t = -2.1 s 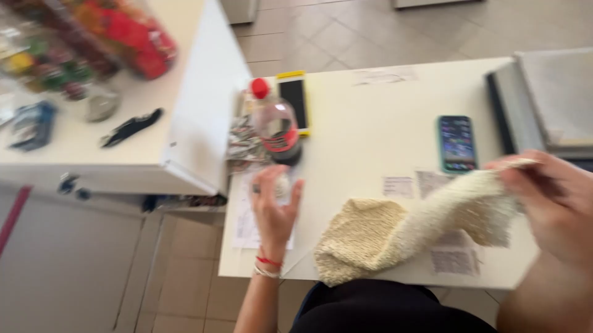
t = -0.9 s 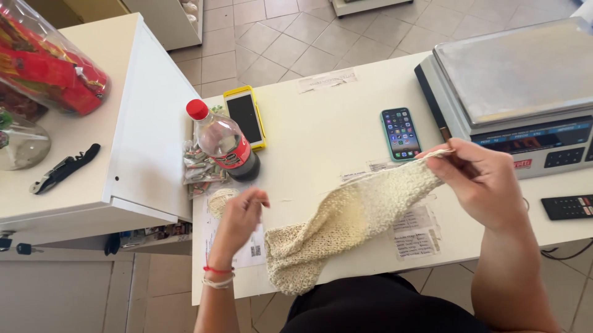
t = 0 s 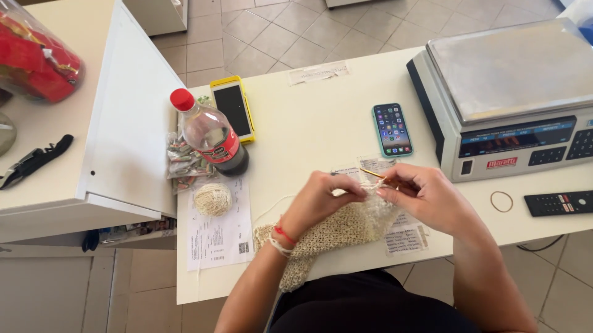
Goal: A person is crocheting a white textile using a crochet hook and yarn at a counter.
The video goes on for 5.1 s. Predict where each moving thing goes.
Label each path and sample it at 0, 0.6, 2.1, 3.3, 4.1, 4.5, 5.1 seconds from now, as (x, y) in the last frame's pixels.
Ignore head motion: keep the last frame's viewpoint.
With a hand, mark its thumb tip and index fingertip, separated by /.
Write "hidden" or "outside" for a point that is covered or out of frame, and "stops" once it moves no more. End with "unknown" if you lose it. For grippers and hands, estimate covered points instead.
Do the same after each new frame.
cream crocheted fabric: (335, 229) (355, 226) (302, 235) (302, 237) (299, 235) (297, 236) (300, 232)
gold crochet hook: (374, 174) (376, 179) (444, 192) (423, 246) (442, 189) (419, 239) (437, 188)
left hand: (364, 202)/(368, 199) (354, 205)/(376, 190) (394, 223)/(393, 219) (385, 212)/(384, 209) (391, 218)/(394, 204) (380, 210)/(381, 194) (391, 233)/(402, 227)
right hand: (380, 194)/(377, 190) (381, 193)/(378, 190) (465, 183)/(456, 180) (410, 243)/(431, 248) (458, 180)/(458, 177) (415, 249)/(423, 249) (453, 181)/(445, 176)

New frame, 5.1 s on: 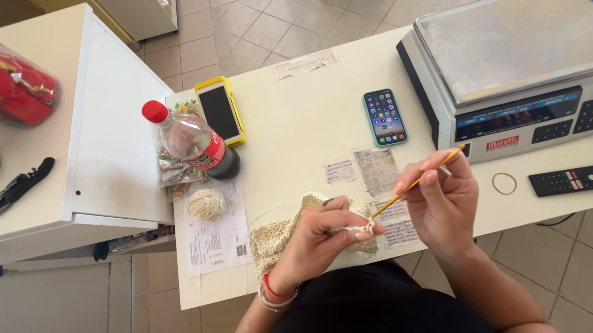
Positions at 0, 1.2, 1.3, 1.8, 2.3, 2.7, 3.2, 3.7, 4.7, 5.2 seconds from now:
gold crochet hook: (417, 182) (426, 239) (401, 244) (418, 183) (414, 199) (378, 194) (411, 179) (414, 180) (377, 198) (413, 167)
left hand: (370, 233)/(381, 226) (371, 214)/(376, 200) (363, 206)/(363, 209) (369, 207)/(369, 209) (364, 198)/(365, 194) (364, 198)/(368, 194) (367, 233)/(367, 237) (373, 211)/(374, 210) (370, 202)/(365, 200) (360, 198)/(361, 197)
right hand: (432, 174)/(425, 169) (417, 242)/(425, 232) (391, 249)/(402, 241) (426, 177)/(430, 178) (408, 196)/(421, 199) (387, 200)/(384, 209) (420, 170)/(419, 167) (421, 174)/(424, 170) (371, 206)/(377, 209) (421, 159)/(424, 159)

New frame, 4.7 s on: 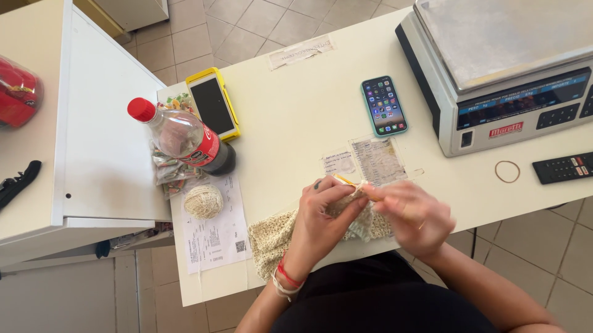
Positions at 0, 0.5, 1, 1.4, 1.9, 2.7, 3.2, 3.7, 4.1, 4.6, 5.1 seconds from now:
cream crocheted fabric: (275, 234) (274, 233) (271, 232) (271, 224) (268, 223) (355, 209) (353, 213) (358, 212) stops
gold crochet hook: (375, 196) (412, 162) (369, 205) (385, 161) (384, 164) (382, 173) (411, 163) (401, 191) (389, 185) (388, 173) (406, 158)
left hand: (369, 199)/(363, 197) (358, 196)/(359, 195) (346, 182)/(342, 181) (355, 193)/(360, 200) (353, 214)/(357, 222) (359, 193)/(355, 191) (357, 192)/(357, 185) (354, 189)/(353, 183) (358, 189)/(355, 183) (358, 190)/(361, 191) (354, 191)/(358, 190)
right hand: (370, 204)/(375, 208) (421, 153)/(424, 153) (354, 201)/(362, 206) (394, 151)/(396, 151) (390, 150)/(388, 150) (373, 175)/(394, 169) (399, 165)/(417, 158) (379, 183)/(394, 187) (374, 183)/(390, 186) (381, 173)/(395, 171) (396, 160)/(408, 154)

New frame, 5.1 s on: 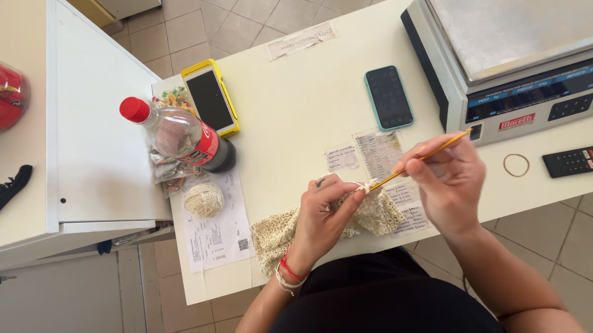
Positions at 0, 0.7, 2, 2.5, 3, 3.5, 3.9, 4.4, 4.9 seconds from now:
gold crochet hook: (419, 160) (390, 176) (388, 183) (418, 167) (399, 203) (416, 167) (397, 171) (379, 184) (419, 174)
left hand: (362, 194)/(366, 192) (365, 197)/(368, 194) (372, 200)/(363, 192) (367, 197)/(369, 191) (366, 196)/(366, 189) (363, 193)/(366, 192) (363, 186)/(362, 185) (353, 193)/(357, 187) (369, 235)/(373, 237)
right hand: (408, 163)/(421, 155) (388, 176)/(397, 168) (384, 185)/(397, 180) (419, 161)/(427, 159) (376, 196)/(386, 203) (417, 163)/(424, 161) (400, 164)/(406, 163) (383, 185)/(388, 182) (431, 164)/(426, 162)

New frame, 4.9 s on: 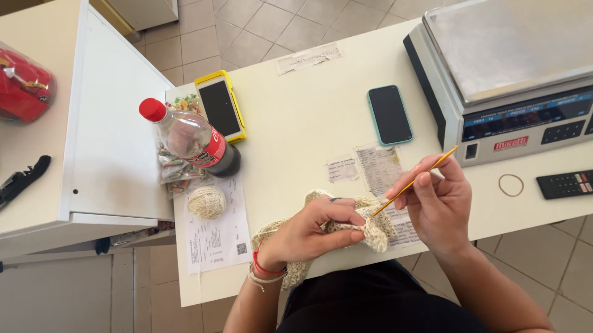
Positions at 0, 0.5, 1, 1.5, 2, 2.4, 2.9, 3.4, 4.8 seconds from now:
cream crocheted fabric: (366, 227) (379, 226) (383, 218) (389, 218) (391, 221) (423, 206) (409, 186) (410, 189) (394, 189)
gold crochet hook: (413, 182) (400, 168) (397, 150) (394, 148) (407, 150) (452, 136) (432, 119) (465, 119) (412, 140)
left hand: (363, 235)/(367, 238) (394, 210)/(379, 204) (379, 180)/(373, 161) (382, 181)/(380, 178) (381, 182)/(381, 188) (465, 182)/(418, 167) (401, 168)/(396, 174) (397, 168)/(395, 160) (387, 164)/(388, 145)
right hand: (424, 173)/(420, 171) (408, 160)/(410, 164) (379, 177)/(375, 175) (380, 168)/(371, 175) (401, 159)/(381, 153) (437, 145)/(421, 143) (421, 128)/(420, 129) (439, 133)/(455, 123) (399, 150)/(405, 144)

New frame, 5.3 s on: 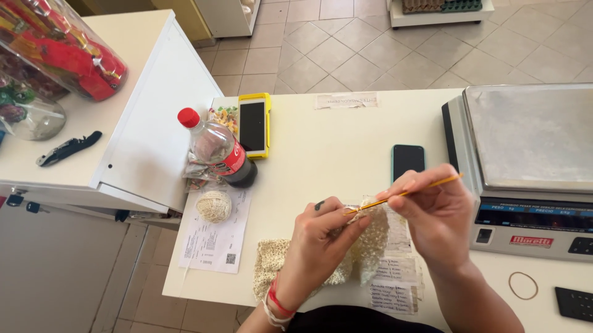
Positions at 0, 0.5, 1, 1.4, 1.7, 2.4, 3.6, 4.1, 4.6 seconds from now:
cream crocheted fabric: (366, 248) (362, 246) (373, 273) (371, 272) (367, 258) (369, 260) (348, 251) (347, 254) (348, 249)
gold crochet hook: (406, 193) (384, 210) (403, 192) (404, 191) (381, 205) (412, 187) (394, 177) (388, 217) (399, 186)
left hand: (367, 220)/(361, 232) (363, 217)/(364, 193) (371, 263)/(363, 270) (363, 265)/(362, 270) (370, 237)/(351, 250) (370, 240)/(360, 254) (351, 219)/(351, 215) (346, 212)/(343, 210) (345, 216)/(347, 215)
right hand: (391, 202)/(411, 192) (376, 217)/(394, 213) (401, 200)/(401, 171) (404, 194)/(405, 169) (384, 201)/(390, 197) (408, 190)/(416, 177) (391, 176)/(392, 173) (364, 211)/(372, 215) (387, 189)/(393, 186)

